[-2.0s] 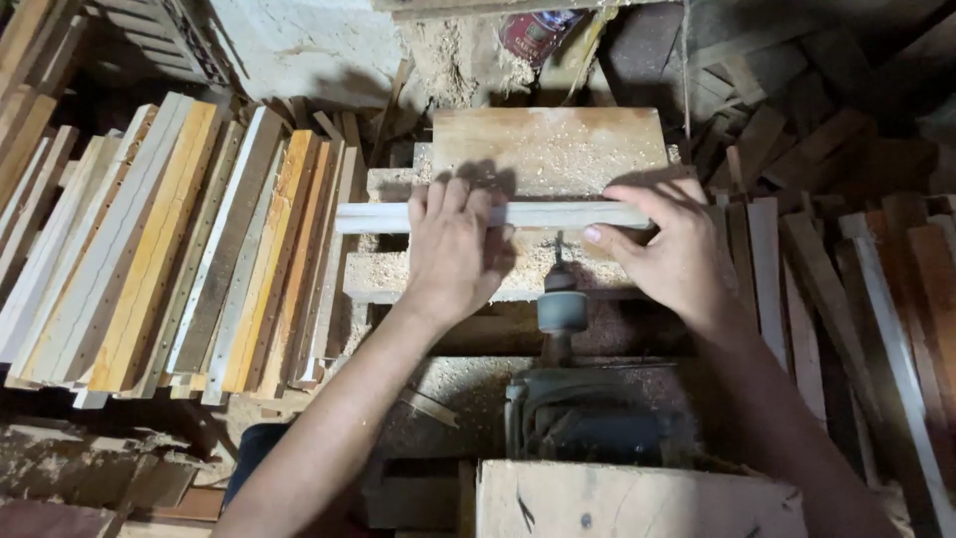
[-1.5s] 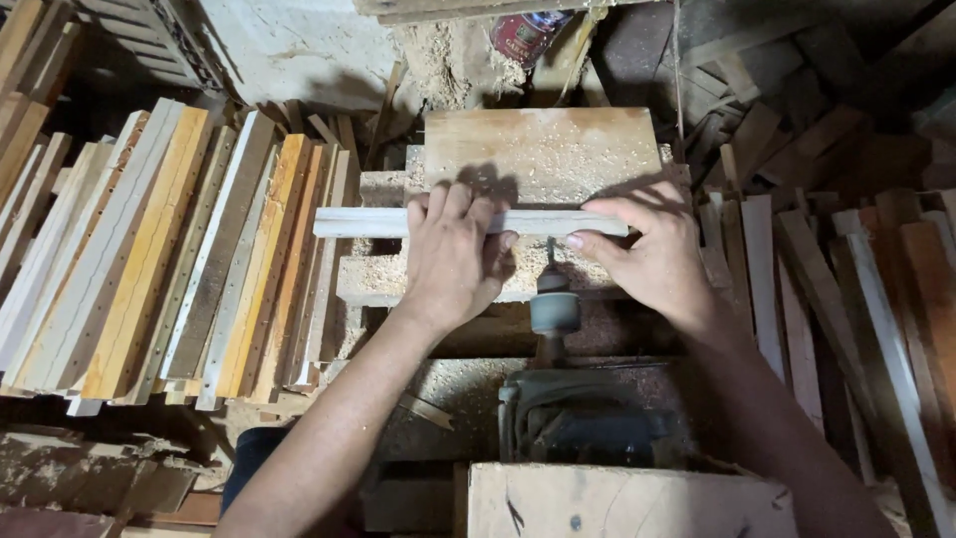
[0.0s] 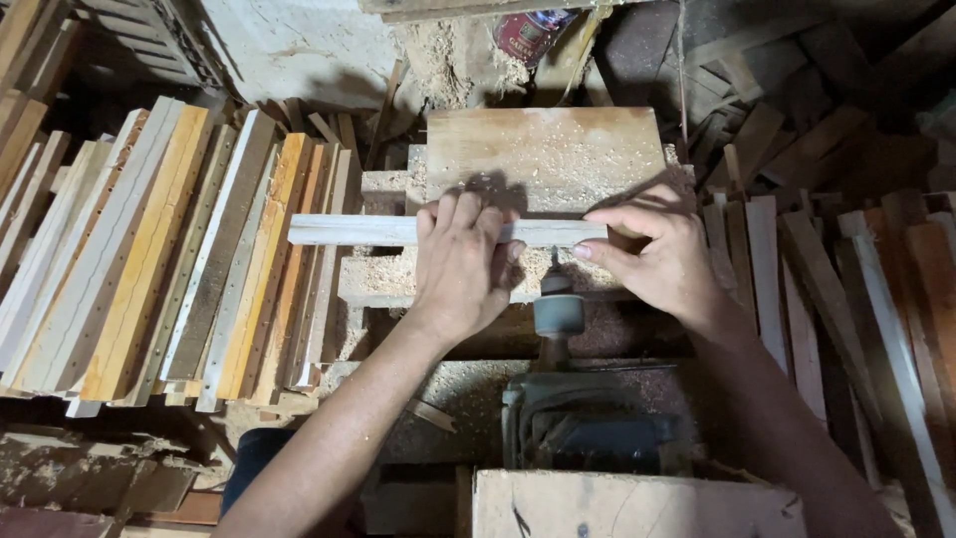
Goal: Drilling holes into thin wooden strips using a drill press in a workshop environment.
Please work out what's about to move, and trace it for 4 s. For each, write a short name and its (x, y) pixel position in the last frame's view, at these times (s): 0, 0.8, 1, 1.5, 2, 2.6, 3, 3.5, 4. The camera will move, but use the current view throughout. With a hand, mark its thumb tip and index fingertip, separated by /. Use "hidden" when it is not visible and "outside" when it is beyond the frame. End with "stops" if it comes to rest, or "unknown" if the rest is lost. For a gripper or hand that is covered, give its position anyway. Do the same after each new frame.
pale grey-white wooden strip: (448, 232) (422, 225) (423, 226) (423, 231) (437, 210) (290, 257) (5, 248) (30, 258) outside
left hand: (514, 253)/(498, 246) (519, 249)/(502, 237) (520, 247)/(502, 238) (516, 250)/(501, 241) (498, 233)/(487, 197) (315, 282)/(296, 276) (111, 318)/(49, 306) (80, 316)/(77, 313) (136, 292)/(105, 265)
right hand: (580, 248)/(593, 219) (582, 238)/(584, 215) (581, 240)/(582, 217) (579, 246)/(577, 221) (589, 218)/(593, 194) (415, 204)/(427, 211) (119, 156)/(162, 170) (148, 185)/(186, 174) (268, 223)/(267, 182)

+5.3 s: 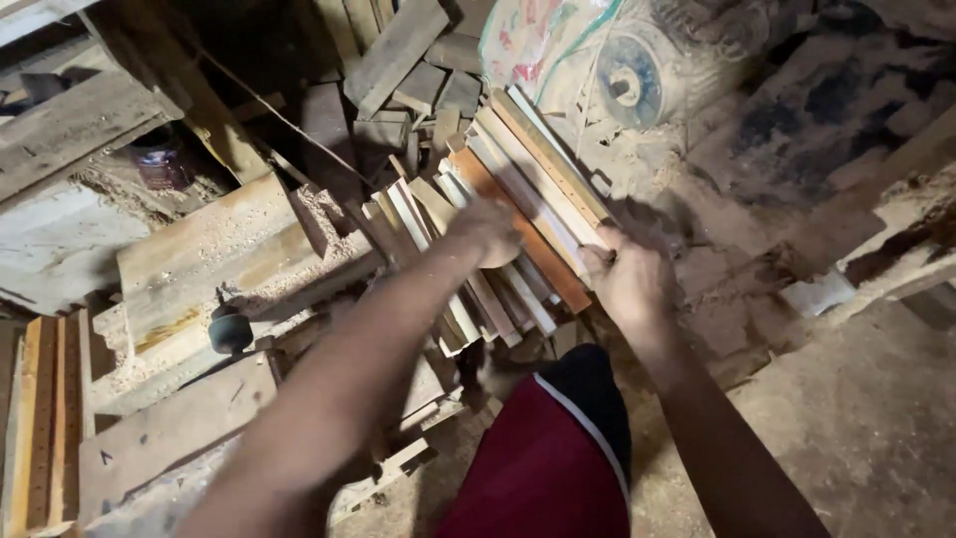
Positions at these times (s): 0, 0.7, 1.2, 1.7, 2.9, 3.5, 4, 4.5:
pale yellowish wooden strip: (442, 214) (442, 214) (442, 214) (442, 214) (421, 241) (418, 217) (256, 289) (140, 323)
left hand: (523, 238)/(501, 231) (549, 225)/(553, 219) (539, 220)/(541, 207) (562, 243)/(525, 245) (519, 270)/(463, 255) (481, 228)/(470, 220) (322, 265)/(318, 264) (50, 354)/(24, 338)
right hand: (585, 257)/(600, 237) (606, 249)/(607, 241) (594, 256)/(608, 244) (571, 258)/(615, 219) (532, 258)/(547, 245) (538, 253)/(533, 233) (423, 259)/(407, 235) (358, 249)/(339, 223)

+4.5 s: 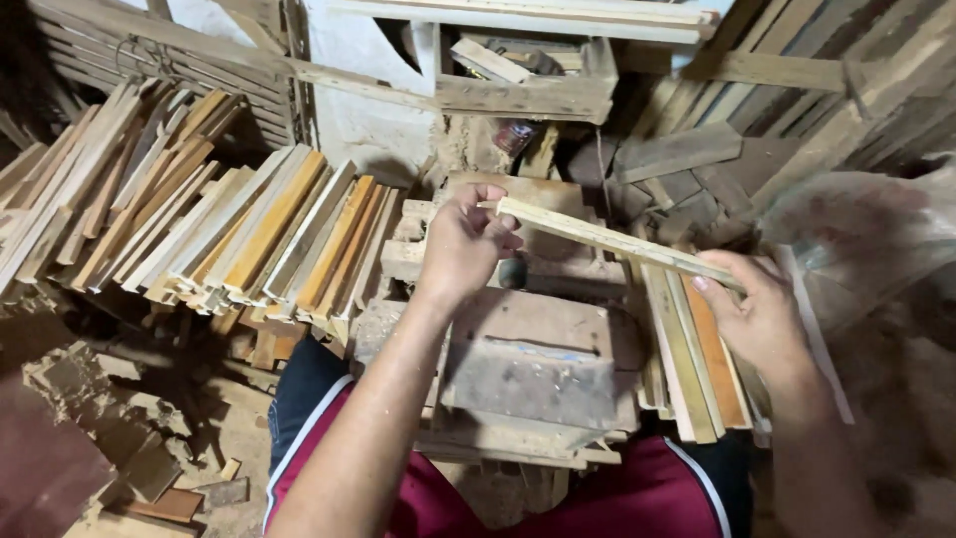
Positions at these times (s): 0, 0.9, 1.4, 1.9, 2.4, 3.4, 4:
pale yellowish wooden strip: (620, 242) (583, 241) (591, 245) (600, 248) (598, 248) (587, 249) (584, 249)
left hand: (509, 219)/(506, 200) (493, 242)/(491, 230) (497, 243)/(495, 236) (504, 248)/(502, 240) (503, 244)/(500, 241) (497, 245)/(486, 243) (495, 242)/(486, 245)
right hand: (701, 283)/(702, 257) (555, 242)/(556, 221) (539, 243)/(548, 227) (549, 244)/(558, 230) (548, 244)/(556, 232) (557, 247)/(570, 233) (556, 246)/(566, 234)

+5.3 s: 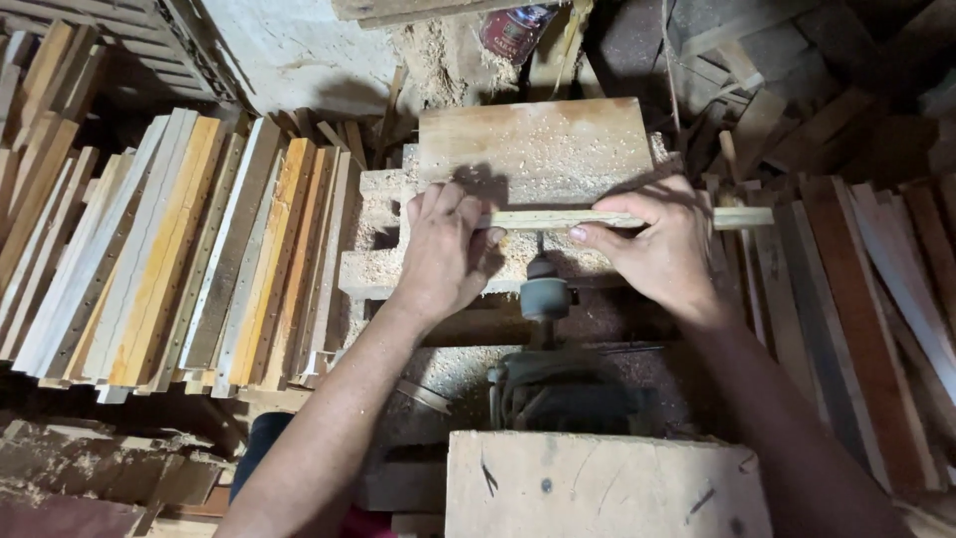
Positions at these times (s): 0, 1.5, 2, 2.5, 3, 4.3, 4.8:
pale yellowish wooden strip: (624, 218) (575, 209) (569, 214) (556, 216) (537, 213) (509, 217) (508, 214)
left hand: (497, 243)/(485, 238) (478, 246)/(471, 218) (493, 238)/(479, 223) (492, 243)/(478, 228) (498, 238)/(486, 225) (503, 239)/(492, 225) (497, 245)/(489, 224)

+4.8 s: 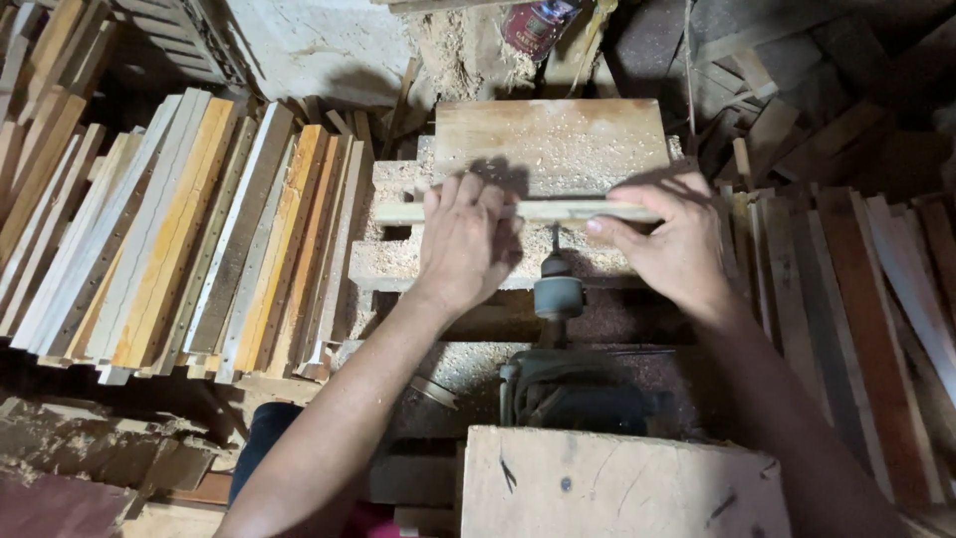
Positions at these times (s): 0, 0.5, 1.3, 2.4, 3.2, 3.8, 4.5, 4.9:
pale yellowish wooden strip: (523, 211) (503, 211) (498, 209) (478, 215) (452, 212) (452, 213) (427, 211) (427, 212)
right hand: (590, 224)/(610, 198) (583, 225)/(600, 202) (589, 227)/(609, 191) (582, 228)/(593, 208) (582, 228)/(591, 206) (582, 229)/(592, 207) (578, 225)/(580, 205) (581, 227)/(579, 208)

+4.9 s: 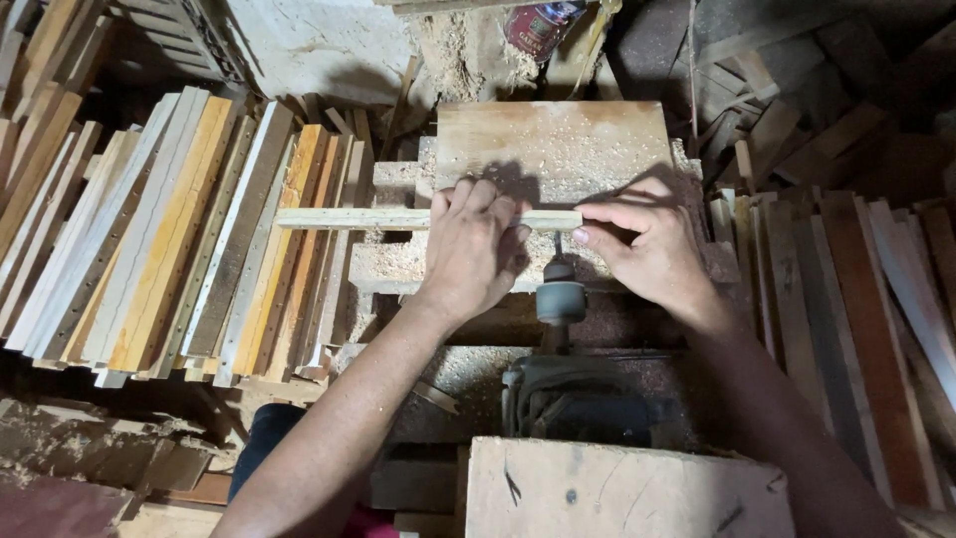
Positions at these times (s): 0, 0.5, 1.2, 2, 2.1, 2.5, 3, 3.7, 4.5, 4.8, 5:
pale yellowish wooden strip: (429, 218) (428, 219) (437, 216) (21, 260) (16, 261) (25, 257) outside hidden hidden hidden hidden
white and orange wooden strip: (919, 306) (919, 306) (919, 306) (919, 306) (919, 306) (919, 306) (919, 306) (919, 306) outside outside (914, 303)
left hand: (524, 245)/(511, 237) (523, 242)/(510, 239) (406, 285)/(395, 227) (130, 295)/(86, 284) (118, 306)/(74, 287) (56, 280)/(99, 294) (261, 233)/(255, 215) (840, 375)/(795, 316) outside/(949, 438) outside outside/(926, 232)
right hand: (583, 233)/(581, 213) (583, 236)/(581, 217) (601, 207)/(618, 154) (175, 158)/(151, 143) (149, 163)/(125, 153) (93, 198)/(120, 176) (301, 241)/(309, 186) (932, 382)/outside outside outside outside

